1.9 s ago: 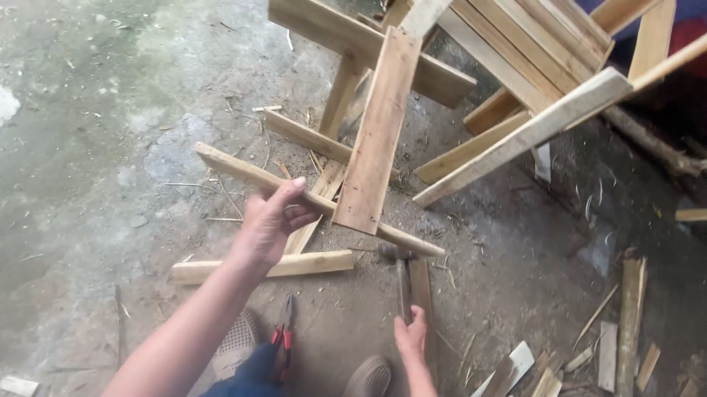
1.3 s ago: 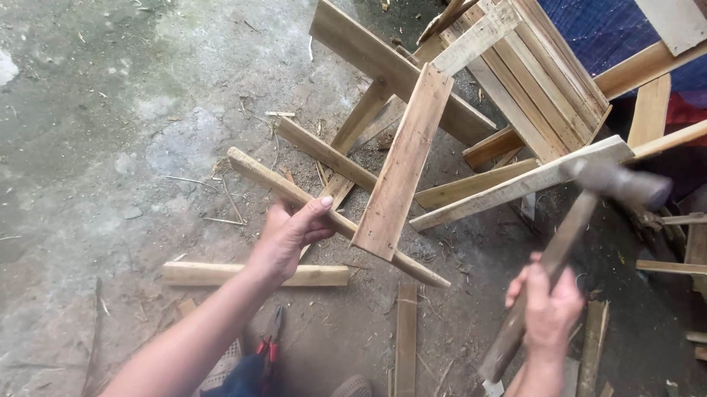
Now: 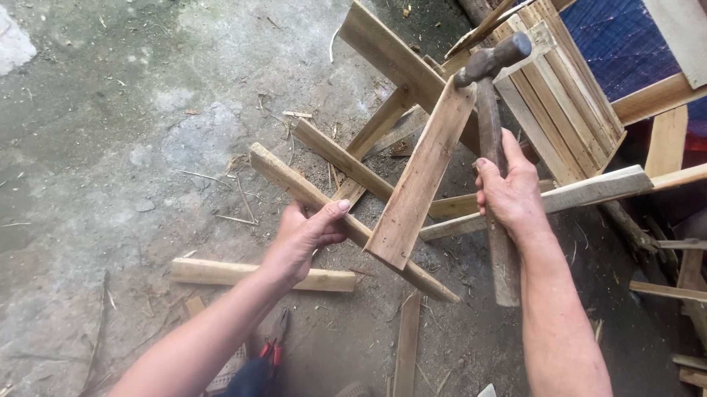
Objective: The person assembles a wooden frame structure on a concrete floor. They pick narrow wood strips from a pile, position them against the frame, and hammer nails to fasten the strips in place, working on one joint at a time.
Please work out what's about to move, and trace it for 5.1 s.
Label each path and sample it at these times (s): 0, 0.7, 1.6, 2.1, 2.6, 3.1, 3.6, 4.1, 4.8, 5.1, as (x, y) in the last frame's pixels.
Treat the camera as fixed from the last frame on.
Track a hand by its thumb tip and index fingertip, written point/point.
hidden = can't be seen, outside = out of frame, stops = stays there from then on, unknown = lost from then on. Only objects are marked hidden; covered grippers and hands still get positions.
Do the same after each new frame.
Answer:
hammer with wooden handle: (492, 143) (501, 145) (502, 148) (503, 141) (524, 205) (386, 371) (368, 339) stops
pale narrow wood strip: (261, 276) (261, 276) (261, 276) (261, 276) (261, 276) (261, 276) (261, 276) (266, 276) (288, 254) (288, 254)
right hand: (483, 160)/(494, 126) (493, 164)/(510, 129) (493, 160)/(508, 127) (490, 153)/(509, 119) (504, 223)/(502, 216) (387, 333)/(392, 336) (354, 334)/(369, 324) (302, 299)/(304, 268) (305, 296)/(319, 271) (302, 297)/(318, 279)

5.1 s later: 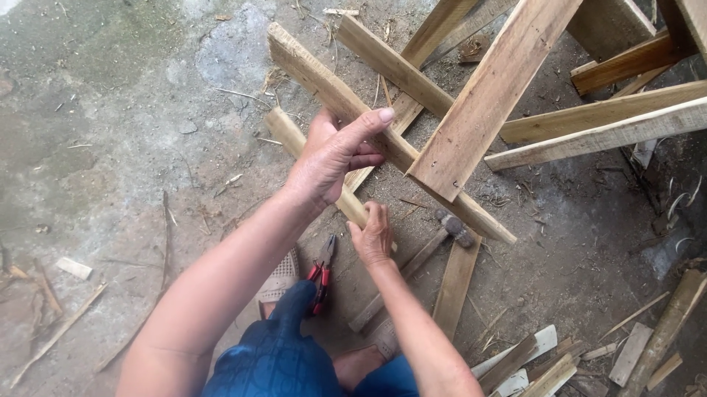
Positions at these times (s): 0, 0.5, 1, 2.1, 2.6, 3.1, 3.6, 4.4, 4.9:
partly built wooden frame: (494, 92) (490, 91) (496, 92) (482, 110) (481, 107) (494, 89) (499, 83) (491, 95) (458, 88)
pale narrow wood strip: (331, 182) (325, 194) (338, 183) (381, 219) stops
flat tan wood slat: (454, 290) (454, 290) (454, 290) (467, 293) (498, 296) (523, 254) (470, 240) (587, 275) (458, 347)
left hand: (388, 111)/(366, 103) (387, 109)/(363, 100) (394, 111)/(366, 105) (400, 107)/(368, 106) (398, 107)/(368, 104) (397, 105)/(369, 101) (400, 100)/(370, 96) (417, 112)/(385, 107) unknown
right hand: (348, 226)/(364, 208) (354, 221)/(357, 216) (354, 221)/(364, 210) (441, 267)/(468, 268) (481, 276)/(487, 280) (466, 237)/(484, 236) (439, 233)/(454, 232) (544, 280)/(568, 269) (459, 333)/(482, 330)

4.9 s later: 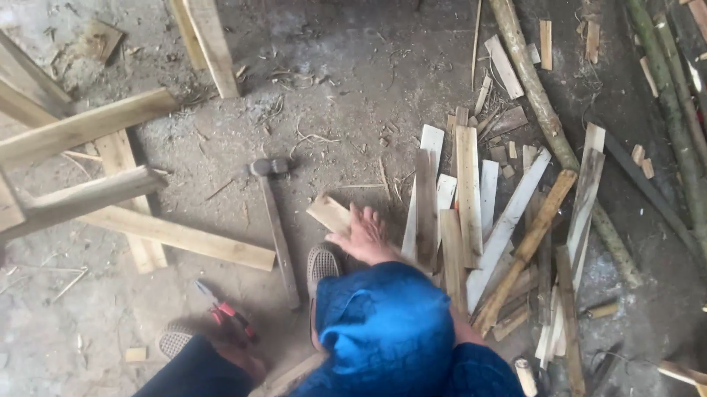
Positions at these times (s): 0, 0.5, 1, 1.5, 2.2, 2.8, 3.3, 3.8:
flat tan wood slat: (353, 229) (342, 242) stops
short brown wood slat: (426, 207) (417, 186) (268, 197) (233, 206) (232, 206) (226, 209) (220, 207) (210, 205)
right hand: (331, 228)/(356, 199) (403, 206)/(428, 194) (276, 239)/(268, 191) (257, 247)/(244, 205) (253, 249)/(239, 206) (252, 252)/(232, 210) (229, 237)/(208, 196) (213, 235)/(196, 191)

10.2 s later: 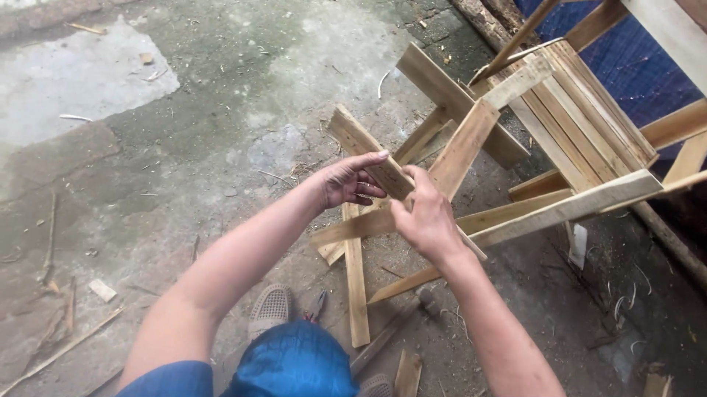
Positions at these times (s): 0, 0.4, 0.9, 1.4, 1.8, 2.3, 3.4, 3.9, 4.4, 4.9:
partly built wooden frame: (461, 152) (461, 135) (470, 121) (475, 116) (478, 112) (480, 110) (481, 111) (480, 109) (474, 108) (471, 131)
pale narrow wood strip: (355, 273) (355, 273) (355, 273) (355, 273) (355, 273) (355, 273) (355, 273) (355, 273) (355, 273) (370, 238)
long tan wood slat: (370, 224) (347, 199) (368, 181) (355, 188) (345, 188) (308, 178) (310, 149) stops
left hand: (385, 156)/(386, 166) (385, 178)/(385, 152) (394, 194)/(384, 148) (380, 189)/(380, 152) (373, 181)/(367, 148) (328, 170)/(314, 124) (314, 152)/(328, 135) (320, 148)/(331, 125) (322, 161)/(321, 125) (300, 192)/(282, 162)
right hand: (392, 207)/(397, 176) (381, 167)/(386, 138) (387, 155)/(394, 144) (394, 141)/(393, 149) (395, 146)/(402, 146) (399, 148)/(402, 148) (401, 147)/(402, 146) (400, 148)/(401, 143) (397, 143)/(403, 130) (369, 272)/(378, 247)

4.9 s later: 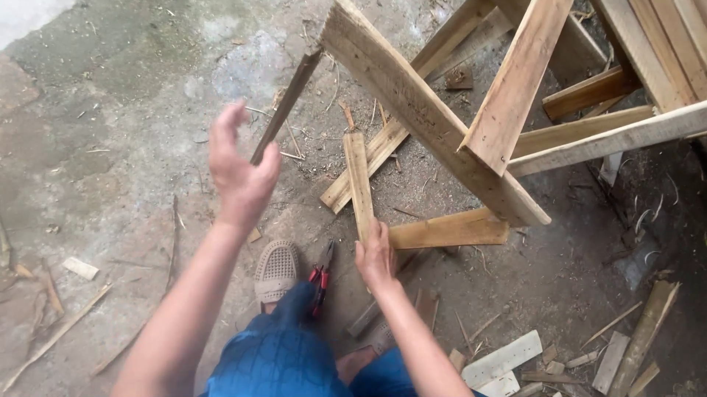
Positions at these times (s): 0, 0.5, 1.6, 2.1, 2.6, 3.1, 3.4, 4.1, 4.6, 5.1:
partly built wooden frame: (517, 86) (517, 86) (469, 44) (481, 60) (484, 67) (485, 66) (486, 74) stops
pale narrow wood strip: (361, 204) (359, 208) (357, 229) (352, 238) (362, 243) stops
short brown wood slat: (447, 230) (447, 230) (447, 230) (447, 230) (447, 230) (447, 230) (447, 230) (372, 199) (410, 210) (404, 217)
left hand: (276, 148)/(252, 105) (315, 227)/(311, 210) (394, 71)/(375, 63) (417, 99)/(387, 81) (423, 113)/(386, 96) (408, 86)/(390, 95) (407, 94)/(392, 100) (411, 100)/(397, 104) stops
right hand: (356, 244)/(369, 216) (351, 246)/(370, 220) (352, 250)/(372, 223) (358, 266)/(365, 239) (384, 220)/(390, 213) (480, 198)/(493, 187) (377, 226)/(383, 213) (362, 221)/(385, 200) (385, 226)/(413, 206) (378, 226)/(406, 208)

